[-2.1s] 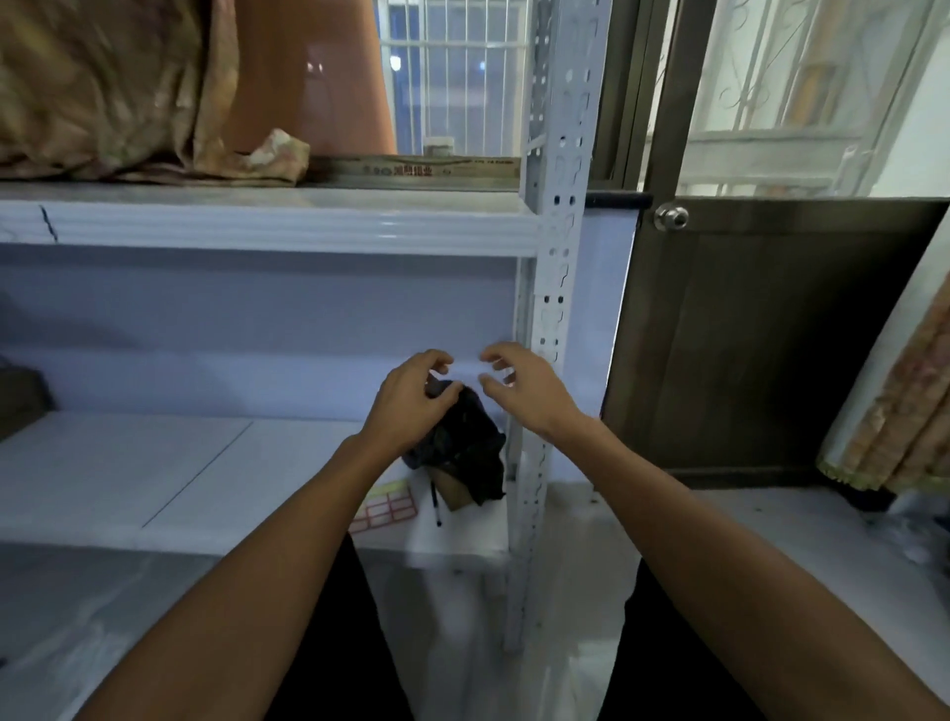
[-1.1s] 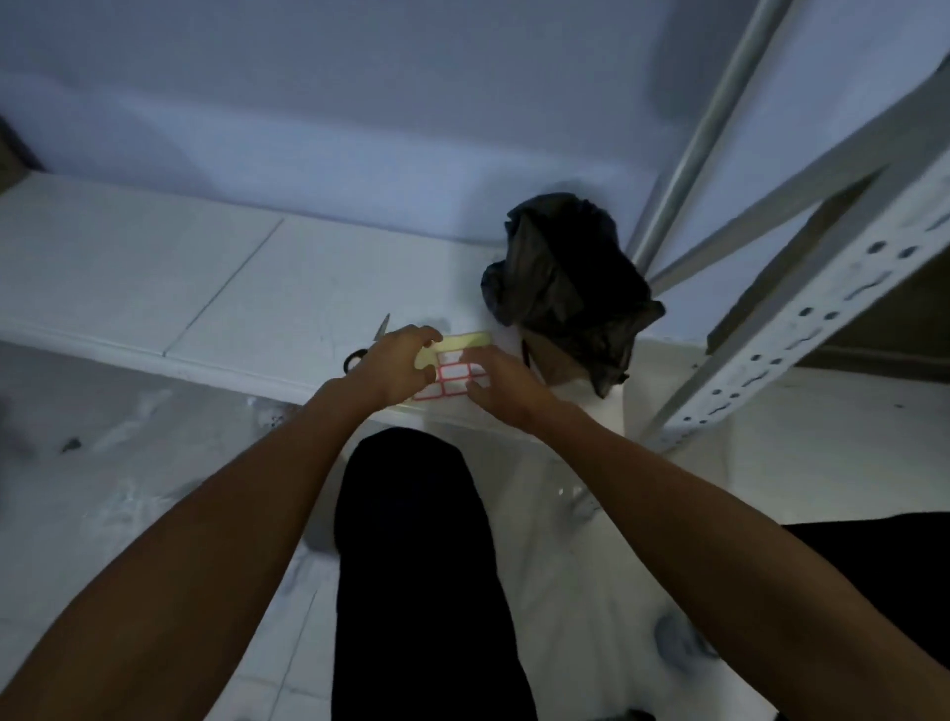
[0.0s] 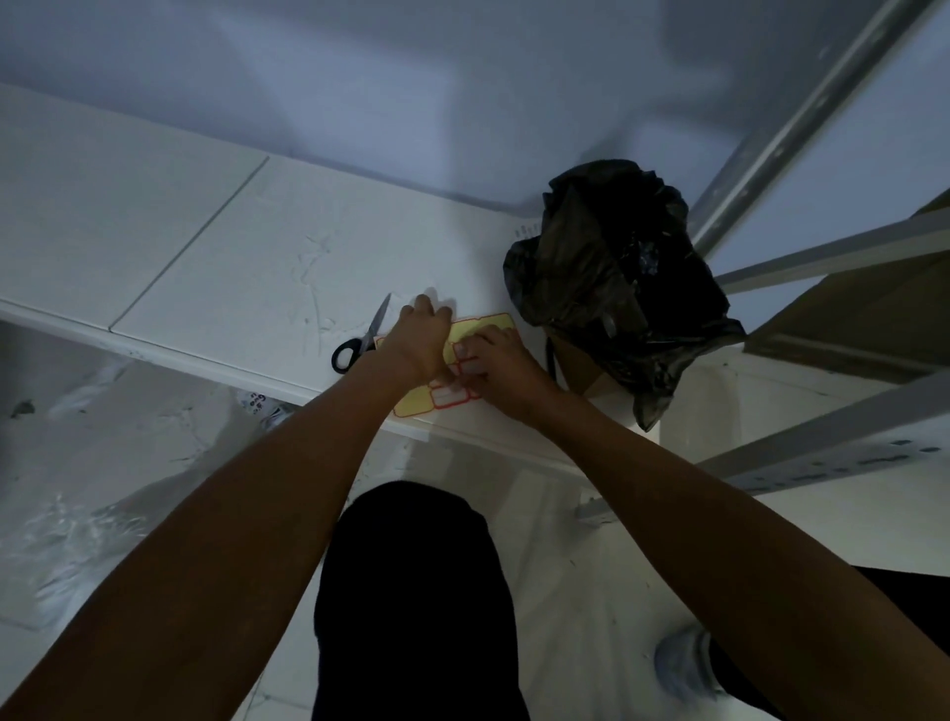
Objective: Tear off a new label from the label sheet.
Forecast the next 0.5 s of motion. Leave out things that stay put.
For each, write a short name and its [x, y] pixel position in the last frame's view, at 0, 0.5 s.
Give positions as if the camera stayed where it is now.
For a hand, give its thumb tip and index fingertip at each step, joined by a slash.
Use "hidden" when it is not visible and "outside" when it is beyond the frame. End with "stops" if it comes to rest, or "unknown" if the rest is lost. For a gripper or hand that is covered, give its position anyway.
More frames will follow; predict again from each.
yellow label sheet: [451, 364] [464, 346]
left hand: [456, 385]/[440, 320] [469, 362]/[466, 325]
right hand: [466, 380]/[464, 352] [484, 345]/[483, 310]

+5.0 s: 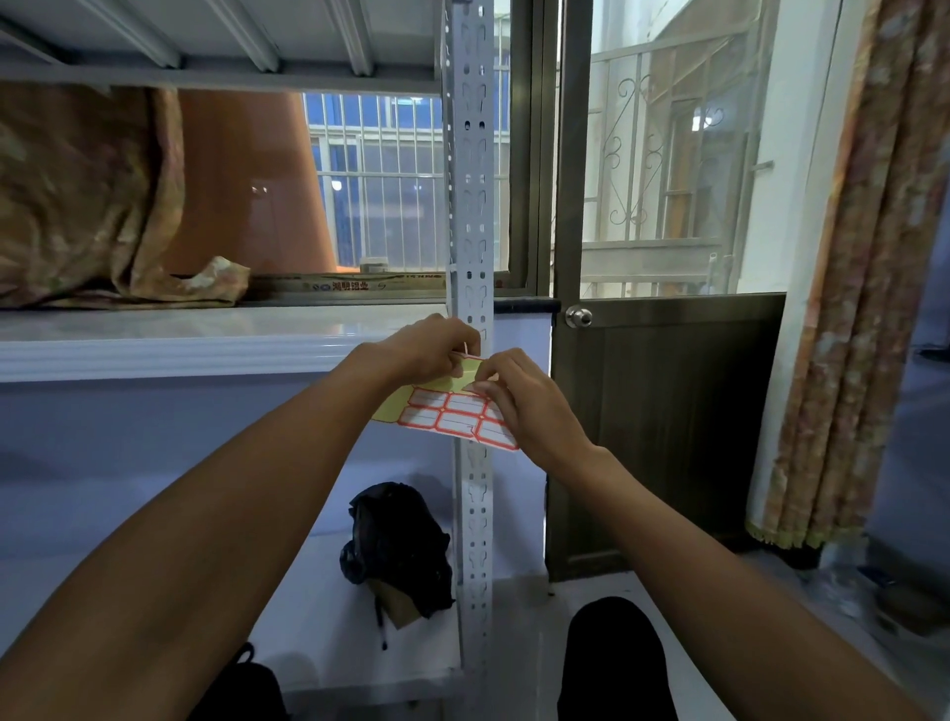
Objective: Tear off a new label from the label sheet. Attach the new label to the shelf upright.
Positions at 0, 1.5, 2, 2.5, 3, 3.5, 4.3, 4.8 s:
yellow label sheet: [451, 406] [329, 534] [304, 615] [310, 633] [323, 630] [323, 630] hidden hidden
single red-bordered white label: [466, 351] [310, 491] [284, 574] [312, 570] [339, 567] [412, 456] [479, 361] [476, 359]
left hand: [457, 364]/[473, 360] [314, 501]/[321, 504] [281, 587]/[293, 587] [311, 602]/[310, 596] [317, 574]/[328, 570] [398, 458]/[397, 457] [468, 356]/[468, 361] [466, 351]/[462, 355]
right hand: [473, 389]/[477, 379] [370, 500]/[364, 500] [343, 590]/[336, 590] [345, 603]/[338, 608] [351, 564]/[348, 561] [426, 453]/[426, 453] [495, 354]/[496, 356] [491, 353]/[494, 350]

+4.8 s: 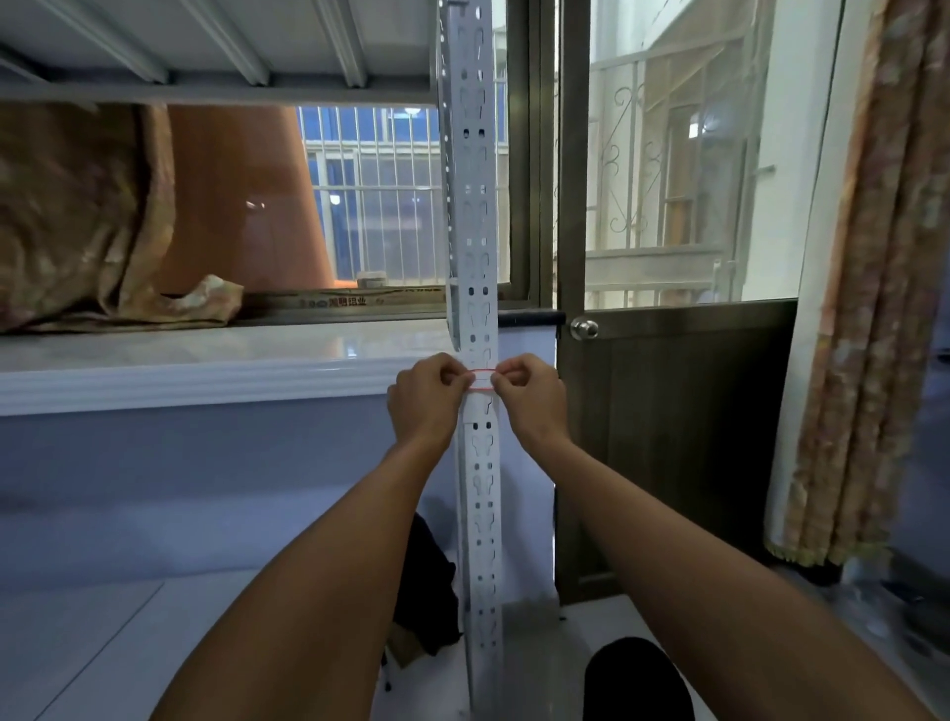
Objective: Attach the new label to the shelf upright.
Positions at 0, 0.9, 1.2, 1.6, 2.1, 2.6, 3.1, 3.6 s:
left hand: [470, 373]/[466, 378] [473, 368]/[467, 375] [473, 365]/[465, 373] [469, 362]/[444, 370] [473, 368]/[447, 372] [470, 375]/[446, 369] [454, 387]/[448, 374] [467, 362]/[446, 362]
right hand: [497, 374]/[500, 371] [498, 367]/[501, 369] [497, 368]/[500, 370] [482, 368]/[496, 361] [477, 366]/[497, 372] [480, 370]/[496, 377] [478, 380]/[496, 380] [494, 362]/[500, 376]

